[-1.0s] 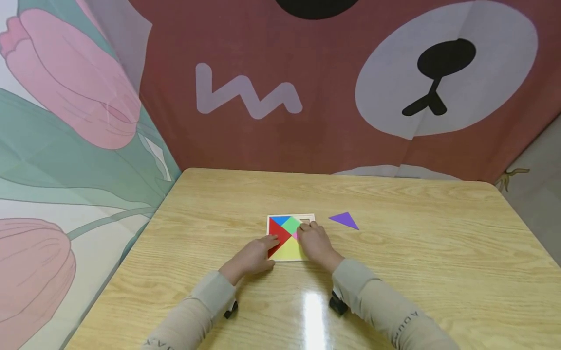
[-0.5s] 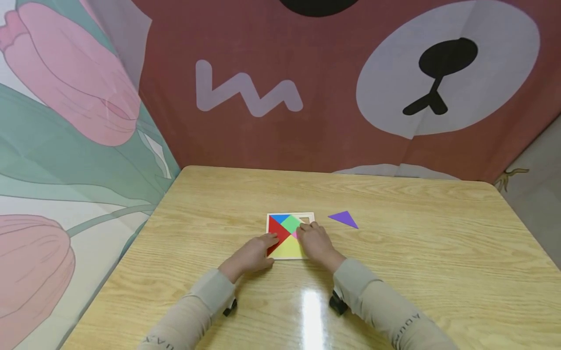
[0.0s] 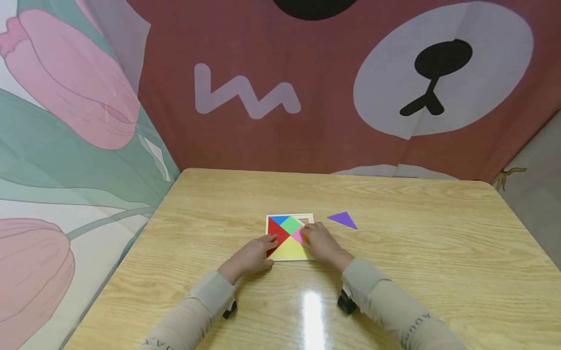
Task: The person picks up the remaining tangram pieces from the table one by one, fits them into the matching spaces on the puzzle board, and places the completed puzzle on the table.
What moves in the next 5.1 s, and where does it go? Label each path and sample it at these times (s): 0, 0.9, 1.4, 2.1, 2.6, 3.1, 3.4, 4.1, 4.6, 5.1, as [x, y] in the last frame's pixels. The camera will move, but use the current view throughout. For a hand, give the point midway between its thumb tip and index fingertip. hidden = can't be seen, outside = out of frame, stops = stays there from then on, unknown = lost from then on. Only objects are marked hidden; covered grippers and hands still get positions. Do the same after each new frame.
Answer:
purple triangle tangram piece: [344, 220] [344, 220] [344, 220] [340, 218] [342, 217] [341, 217] [341, 218] [343, 220] [337, 219] [329, 219]
right hand: [303, 239] [321, 229] [330, 224] [343, 217] [347, 216] [346, 216] [347, 216] [351, 218] [345, 214] [337, 215]

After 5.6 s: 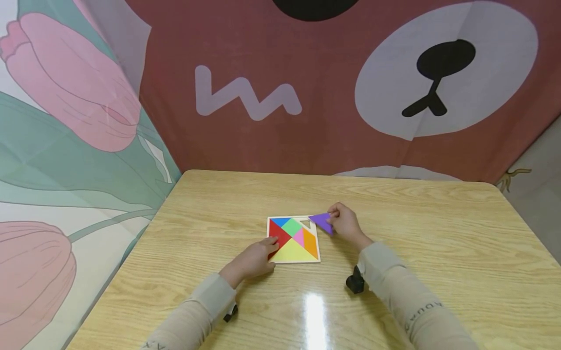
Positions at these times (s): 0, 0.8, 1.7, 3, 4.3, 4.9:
purple triangle tangram piece: [323, 222] [313, 222] [309, 222] stops
right hand: [331, 217] [320, 218] [315, 218] stops

